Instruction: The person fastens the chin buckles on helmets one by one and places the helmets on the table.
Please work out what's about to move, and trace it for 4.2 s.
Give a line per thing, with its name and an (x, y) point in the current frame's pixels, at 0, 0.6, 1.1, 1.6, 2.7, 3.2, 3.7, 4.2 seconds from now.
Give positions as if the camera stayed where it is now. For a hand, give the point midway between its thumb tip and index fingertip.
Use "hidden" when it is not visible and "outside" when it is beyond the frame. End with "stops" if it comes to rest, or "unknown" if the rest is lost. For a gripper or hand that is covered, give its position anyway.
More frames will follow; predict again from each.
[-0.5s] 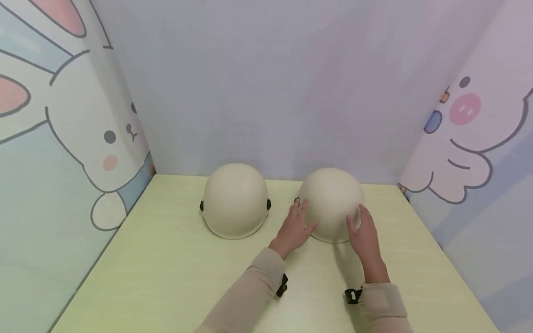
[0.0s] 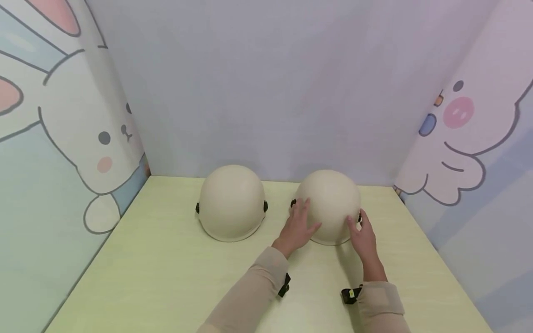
cream helmet with black lining: (327, 205) (327, 206) (327, 206) (328, 204) (332, 202) (334, 200) stops
right hand: (359, 214) (358, 212) (358, 211) (358, 207) (359, 197) (358, 192) (354, 188) (350, 184)

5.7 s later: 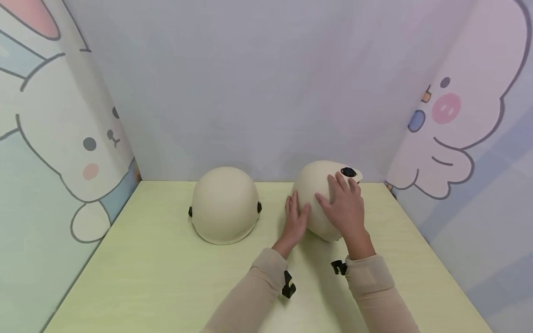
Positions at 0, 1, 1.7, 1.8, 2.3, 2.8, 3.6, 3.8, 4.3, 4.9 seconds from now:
cream helmet with black lining: (326, 199) (321, 201) (317, 200) (317, 200) (313, 202) (313, 206) (309, 207) (310, 207) (307, 207) (303, 209)
left hand: (303, 197) (297, 203) (297, 195) (297, 193) (300, 189) (311, 187) unknown
right hand: (327, 186) (317, 193) (319, 193) (318, 193) (324, 193) (339, 195) (339, 213) (338, 216) (335, 220) (338, 216)

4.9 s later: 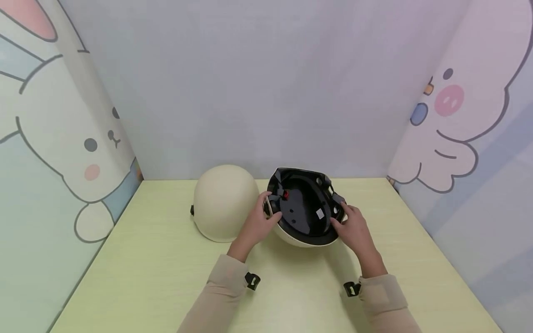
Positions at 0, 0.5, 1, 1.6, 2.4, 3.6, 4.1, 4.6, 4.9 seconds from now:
right hand: (340, 212) (340, 211) (340, 212) (359, 210) (357, 220) (352, 229) (355, 225) (357, 215) (363, 208)

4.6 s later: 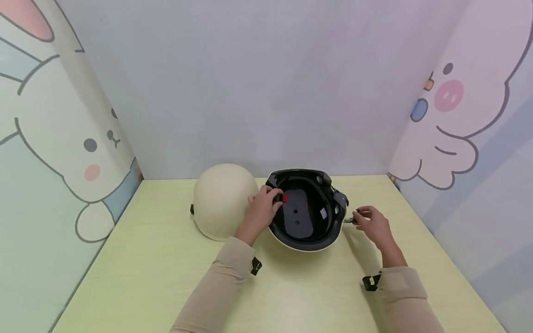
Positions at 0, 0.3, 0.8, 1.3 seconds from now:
right hand: (358, 213) (364, 206) (367, 197) (362, 189)

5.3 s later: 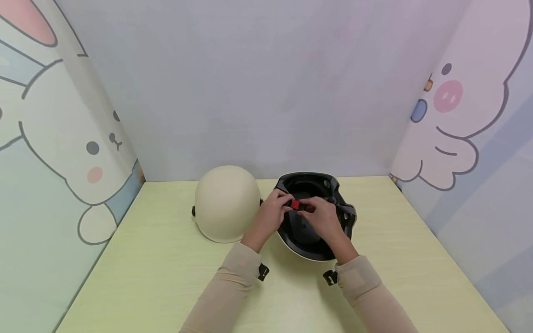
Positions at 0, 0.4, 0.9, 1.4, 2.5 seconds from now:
right hand: (300, 209) (299, 210) (298, 209) (300, 210) (339, 198)

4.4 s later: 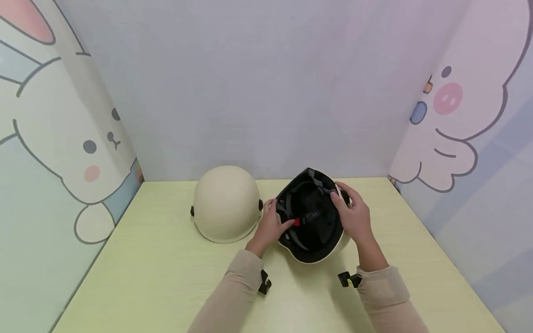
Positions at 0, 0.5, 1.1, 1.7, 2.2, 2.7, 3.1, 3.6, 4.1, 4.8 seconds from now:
cream helmet with black lining: (314, 215) (312, 218) (312, 216) (314, 216) (315, 215) (315, 215) (315, 215) (316, 217) (317, 216) (334, 216)
left hand: (285, 210) (285, 212) (286, 212) (287, 211) (287, 212) (295, 209) (324, 194) (341, 196) (341, 200) (333, 194)
right hand: (337, 188) (324, 191) (327, 191) (355, 192) (352, 197) (353, 198) (353, 198) (351, 198) (351, 197) (353, 187)

